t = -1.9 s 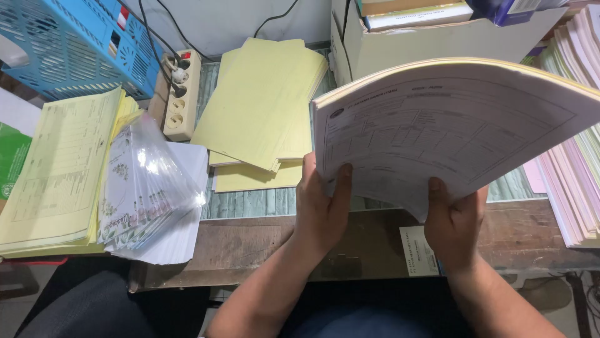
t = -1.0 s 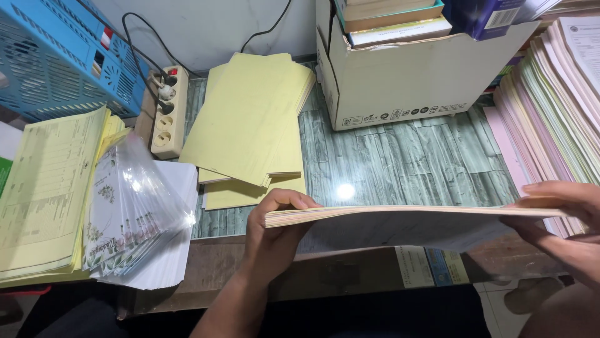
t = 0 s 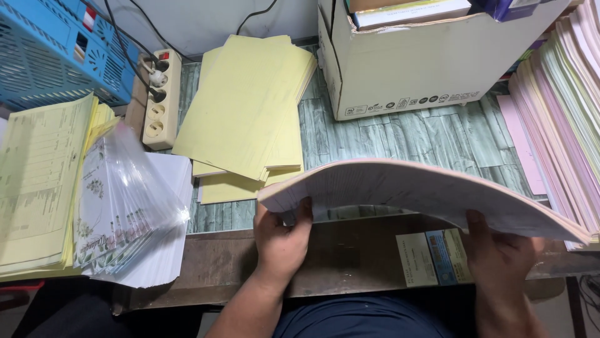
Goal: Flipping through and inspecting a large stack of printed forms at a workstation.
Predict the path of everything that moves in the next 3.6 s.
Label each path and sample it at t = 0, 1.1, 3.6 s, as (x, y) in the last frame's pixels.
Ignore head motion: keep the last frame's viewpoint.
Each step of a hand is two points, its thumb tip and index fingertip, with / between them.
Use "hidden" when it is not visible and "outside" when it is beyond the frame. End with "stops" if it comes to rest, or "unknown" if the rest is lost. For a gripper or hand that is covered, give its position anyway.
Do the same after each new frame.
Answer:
stack of white printed forms with round logo: (412, 191) (415, 205) hidden
left hand: (306, 201)/(292, 186) (297, 214)/(303, 197) (354, 259)/(361, 235)
right hand: (475, 213)/(484, 212) (481, 226)/(485, 220) unknown

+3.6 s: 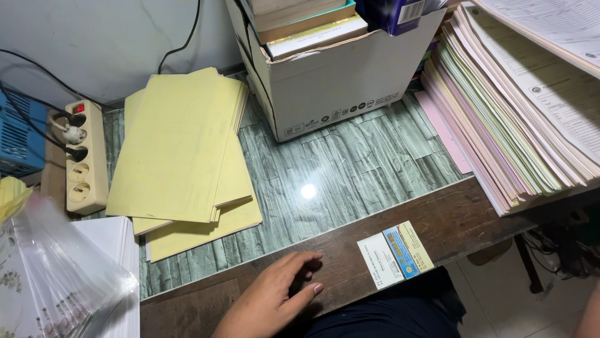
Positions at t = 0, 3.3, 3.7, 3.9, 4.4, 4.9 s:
left hand: (320, 286)/(324, 258) (324, 275)/(325, 255) (323, 279)/(325, 259) (319, 298)/(321, 270) (217, 193)/(192, 184) (208, 204)/(194, 186)

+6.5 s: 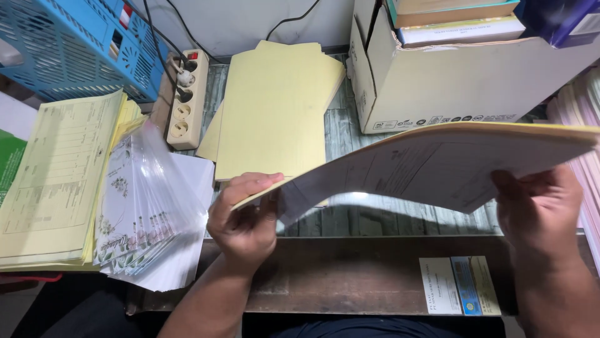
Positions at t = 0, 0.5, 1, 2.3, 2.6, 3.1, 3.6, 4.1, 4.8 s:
yellow-backed stack of forms with two tables: (412, 167) (418, 188) (430, 205) (429, 233) (428, 230) (428, 228) (428, 227) (426, 227) (468, 282)
yellow-backed stack of forms with dense grid: (274, 111) (274, 111) (274, 111) (274, 111) (271, 113) (274, 112) (287, 114) (357, 176) (452, 226)
left hand: (276, 195)/(267, 186) (326, 193)/(318, 173) (332, 206)/(336, 201) (278, 183)/(279, 157) (277, 179)/(278, 154) (265, 158)/(273, 155) (252, 162)/(259, 147) (278, 201)/(296, 199) (343, 200)/(341, 183)
right hand: (497, 176)/(512, 156) (493, 228)/(512, 213) (527, 248)/(534, 226) (511, 247)/(518, 200) (510, 246)/(516, 202) (513, 245)/(518, 200) (513, 245)/(519, 200) (513, 245)/(518, 201) (531, 224)/(525, 214)

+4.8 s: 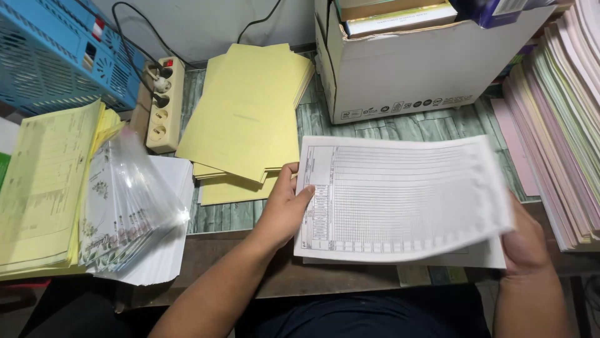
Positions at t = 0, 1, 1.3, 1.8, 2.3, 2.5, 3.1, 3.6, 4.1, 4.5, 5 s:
yellow-backed stack of forms with dense grid: (401, 197) (424, 200) (430, 190) (418, 183) (419, 171) (414, 187) (411, 217) (397, 207) (382, 214) (382, 219) (391, 233)
left hand: (312, 186)/(311, 171) (328, 200)/(311, 167) (325, 197)/(326, 175) (319, 196)/(308, 175) (316, 190)/(314, 176) (320, 198)/(318, 171) (340, 221)/(361, 193) (325, 215)/(331, 164) (318, 198)/(319, 170) (324, 211)/(334, 174) (319, 242)/(320, 205)
right hand: (490, 196)/(487, 187) (505, 217)/(526, 194) (529, 212)/(559, 201) (501, 208)/(533, 205) (480, 208)/(512, 191) (494, 225)/(535, 192) (478, 227)/(474, 177) (474, 240)/(463, 184) (449, 251)/(443, 200) (459, 258)/(461, 192) (482, 280)/(472, 220)

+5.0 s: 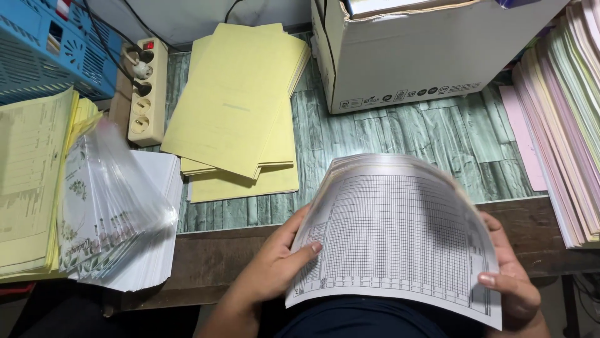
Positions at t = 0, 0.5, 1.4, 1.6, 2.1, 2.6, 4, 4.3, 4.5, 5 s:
yellow-backed stack of forms with dense grid: (394, 235) (385, 231) (391, 225) (385, 221) (375, 217) (405, 204) (346, 139) (341, 139) (384, 140) (395, 161)
left hand: (318, 246)/(319, 204) (302, 230)/(304, 204) (295, 226)/(285, 202) (304, 231)/(302, 197) (298, 226)/(302, 205) (292, 229)/(281, 216) (306, 200)/(284, 173) (287, 206)/(269, 179) (298, 205)/(300, 192) (314, 197)/(302, 184)
right hand: (488, 283)/(478, 219) (466, 241)/(451, 215) (479, 237)/(456, 207) (461, 239)/(450, 203) (449, 230)/(443, 199) (484, 214)/(521, 211) (420, 225)/(424, 188) (441, 225)/(451, 205) (435, 212)/(441, 175) (443, 197)/(461, 241)

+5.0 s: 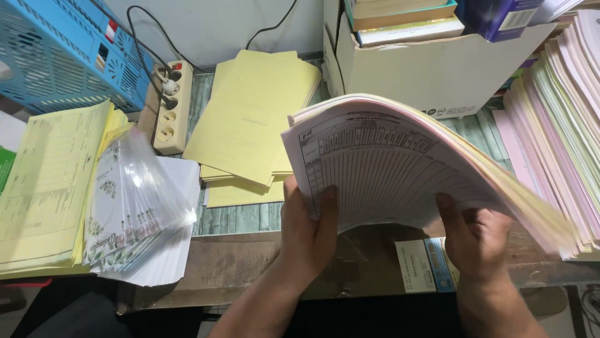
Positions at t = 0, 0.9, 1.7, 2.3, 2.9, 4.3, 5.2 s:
yellow-backed stack of forms with dense grid: (398, 164) (458, 139) (406, 185) (388, 240) (380, 228) (377, 235) (391, 225)
left hand: (328, 193)/(317, 182) (330, 215)/(326, 196) (301, 210)/(295, 195) (298, 242)/(303, 229) (307, 234)/(309, 196) (300, 229)/(290, 198) (310, 233)/(299, 185)
right hand: (442, 199)/(459, 239) (476, 176)/(511, 143) (473, 210)/(502, 189) (494, 262)/(483, 235) (457, 251)/(443, 199) (456, 273)/(441, 215) (465, 240)/(458, 194)

